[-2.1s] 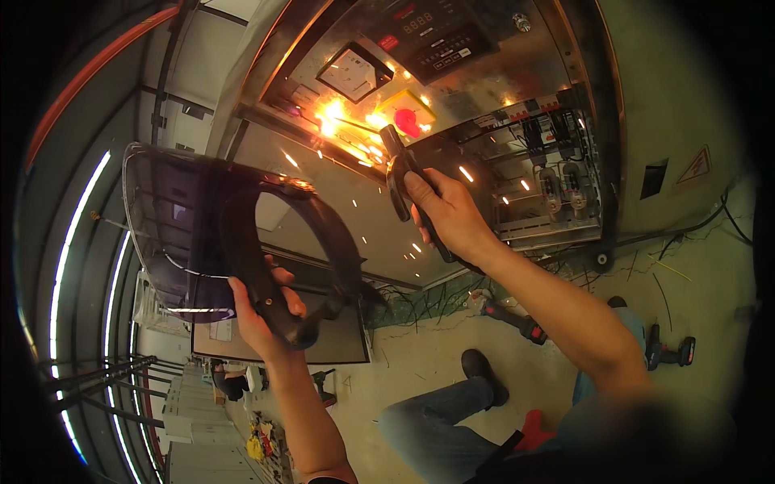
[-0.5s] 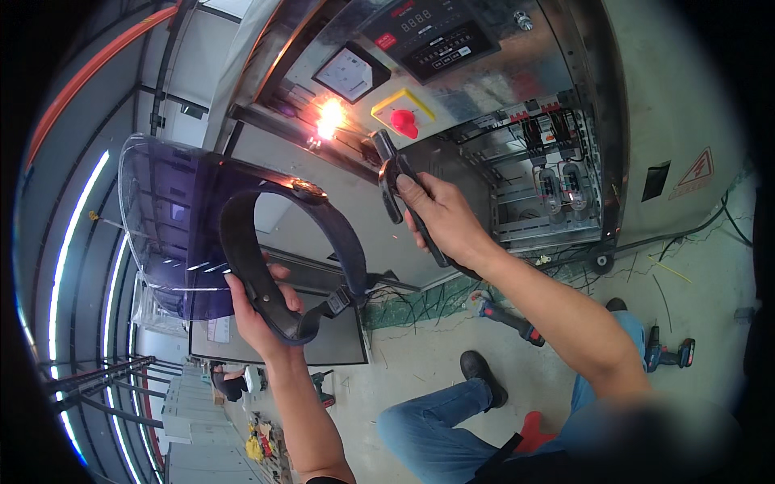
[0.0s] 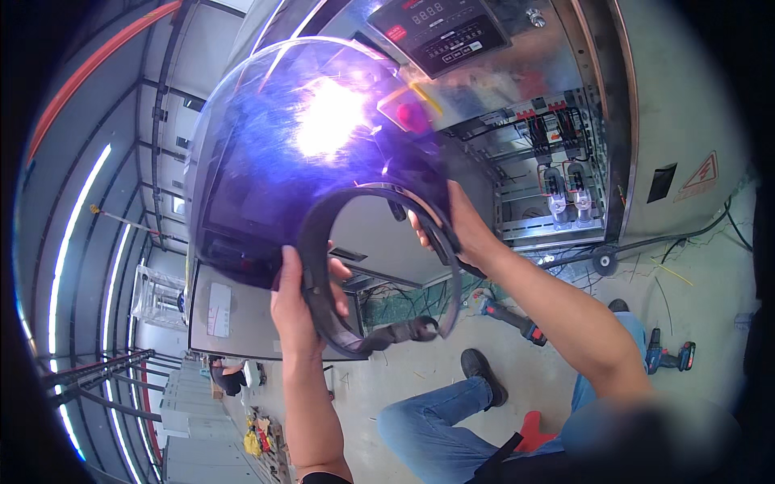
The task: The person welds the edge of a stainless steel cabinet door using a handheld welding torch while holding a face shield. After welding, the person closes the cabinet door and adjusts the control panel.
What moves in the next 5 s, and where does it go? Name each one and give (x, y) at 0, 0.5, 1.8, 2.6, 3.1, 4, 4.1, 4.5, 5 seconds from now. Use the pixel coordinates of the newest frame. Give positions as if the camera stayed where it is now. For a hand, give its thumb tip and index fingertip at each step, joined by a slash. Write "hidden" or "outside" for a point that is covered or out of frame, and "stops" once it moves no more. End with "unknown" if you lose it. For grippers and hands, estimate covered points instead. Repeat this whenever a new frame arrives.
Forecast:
purple tinted face shield: (315, 200) (262, 219) (279, 210) (272, 215) (305, 199) (313, 203) (331, 197) (259, 227) (249, 233)
black welding torch (electrode holder): (409, 194) (409, 178) (410, 175) (405, 182) (410, 181) (409, 193) (411, 199) (408, 182) (406, 185)
left hand: (284, 248)/(328, 243) (247, 264)/(289, 243) (260, 255)/(305, 240) (254, 262)/(298, 246) (272, 252)/(319, 240) (282, 252)/(327, 245) (296, 245)/(342, 243) (253, 264)/(294, 241) (246, 271)/(283, 245)

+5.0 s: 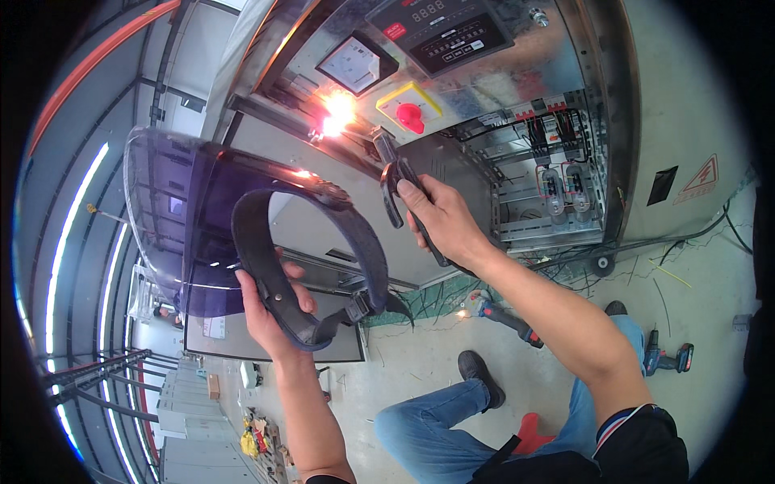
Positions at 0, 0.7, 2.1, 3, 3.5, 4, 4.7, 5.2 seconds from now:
purple tinted face shield: (242, 236) (320, 199) (318, 197) (310, 199) (276, 220) (247, 233) (299, 204) (252, 233)
left hand: (240, 274)/(277, 248) (290, 250)/(335, 246) (285, 251)/(331, 243) (282, 253)/(326, 245) (261, 264)/(304, 246) (244, 273)/(280, 249) (277, 257)/(320, 243) (247, 270)/(283, 247)

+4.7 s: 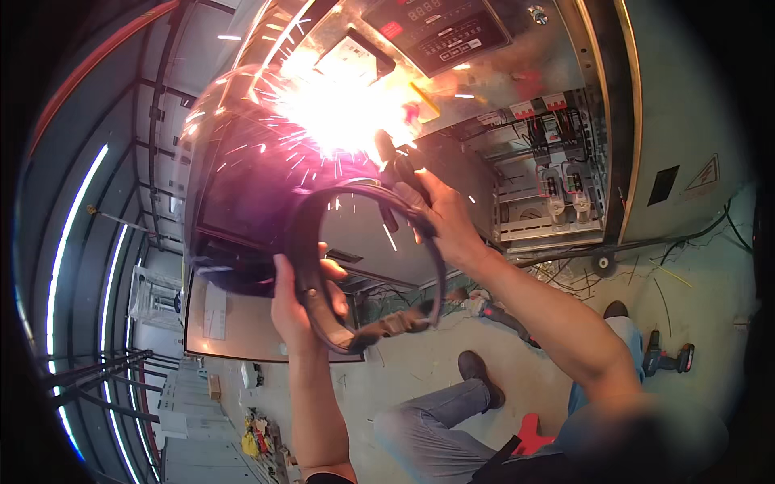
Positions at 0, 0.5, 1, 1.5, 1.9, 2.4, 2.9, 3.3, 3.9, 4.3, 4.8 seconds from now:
purple tinted face shield: (298, 206) (251, 234) (324, 205) (283, 272) (303, 367) (316, 356) (329, 345) (339, 336) (342, 346) (345, 355) (344, 361)
black welding torch (electrode holder): (402, 186) (399, 188) (404, 197) (400, 199) (664, 268) (663, 436) (695, 402) (708, 408) stops
left hand: (276, 258)/(319, 244) (246, 272)/(282, 248) (294, 254)/(338, 249) (263, 304)/(303, 281) (311, 385)/(329, 372) (336, 379)/(351, 367) (335, 355)/(350, 344) (341, 366)/(358, 359) (341, 377)/(362, 374) (345, 386)/(366, 380) (341, 393)/(362, 384)
right hand: (399, 186)/(402, 196) (398, 185)/(402, 203) (397, 192)/(399, 202) (399, 208)/(401, 207) (674, 271)/(648, 249) (682, 424)/(669, 428) (709, 398)/(698, 396) (617, 417)/(615, 418) (696, 313)/(692, 302) (639, 313)/(649, 297) (599, 259)/(606, 224)

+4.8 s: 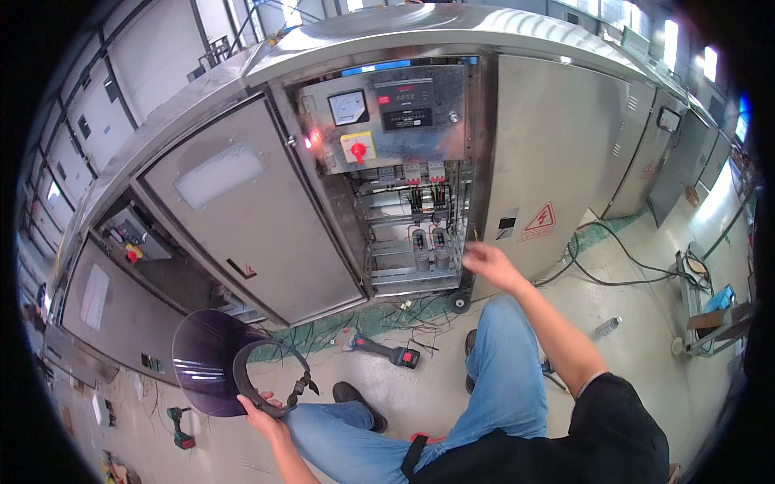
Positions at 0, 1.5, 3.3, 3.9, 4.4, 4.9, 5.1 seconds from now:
purple tinted face shield: (235, 364) (241, 358) (238, 363) (240, 361) (245, 357) stops
hinged steel control panel with meter and red switch: (387, 117) (385, 117) (378, 144) (385, 125) (387, 122) (387, 117) (383, 117)
left hand: (232, 398)/(251, 393) (239, 390)/(260, 393) (238, 394)/(267, 393) (240, 393)/(261, 394) (243, 389)/(263, 390) stops
right hand: (459, 260)/(461, 245) (444, 147)/(427, 153) (420, 211)/(417, 207) (439, 167)/(431, 164) (443, 160)/(434, 154) (432, 147)/(423, 153) (434, 146)/(423, 153)

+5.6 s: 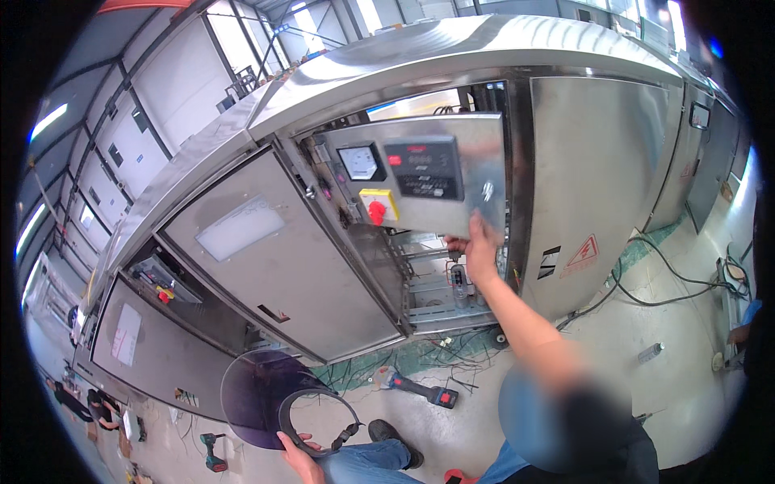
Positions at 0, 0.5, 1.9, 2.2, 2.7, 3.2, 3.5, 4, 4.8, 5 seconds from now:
purple tinted face shield: (281, 403) (282, 401) (284, 396) (291, 392) (297, 388) (298, 399) (341, 403) (376, 405) stops
hinged steel control panel with meter and red switch: (408, 174) (412, 156) (410, 158) (410, 159) (409, 157) (402, 154) (412, 166) (411, 180) stops
left hand: (277, 432)/(300, 434) (278, 431)/(307, 433) (278, 428)/(306, 431) (283, 426)/(310, 432) (287, 421)/(308, 426) (291, 421)/(310, 429) (314, 417)/(327, 427) (340, 416)/(344, 425) stops
right hand: (475, 213)/(459, 213) (480, 180)/(462, 188) (485, 187)/(460, 197) (480, 191)/(462, 194) (480, 185)/(462, 187) (482, 185)/(454, 195) (487, 203)/(468, 205) (528, 198)/(505, 186) (534, 166)/(524, 156) (654, 199)/(633, 172)

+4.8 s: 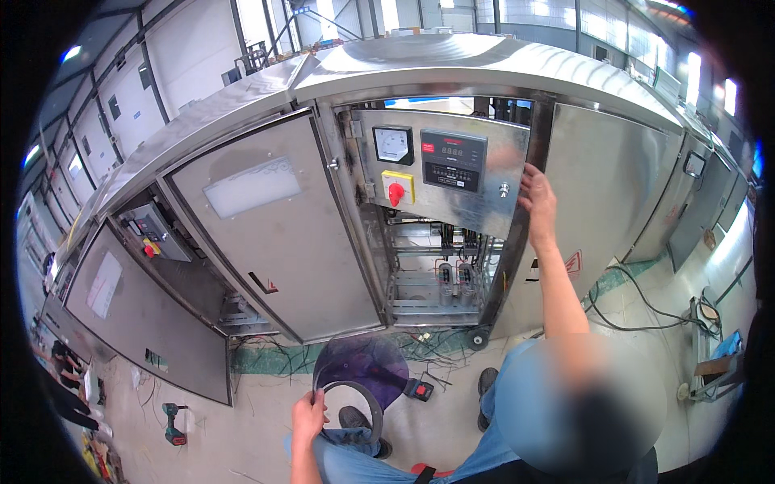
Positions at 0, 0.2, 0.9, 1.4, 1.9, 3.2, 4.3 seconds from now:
purple tinted face shield: (358, 385) (361, 384) (358, 390) (354, 387) (347, 388) (356, 383) (343, 383)
hinged steel control panel with meter and red switch: (440, 167) (437, 169) (437, 169) (437, 169) (440, 155) (422, 149) (433, 147)
right hand: (543, 177)/(532, 168) (640, 220)/(625, 196) (565, 158)/(578, 140) (379, 263)/(380, 242) (497, 178)/(510, 166) (491, 183)/(469, 188) (462, 347)/(467, 333)

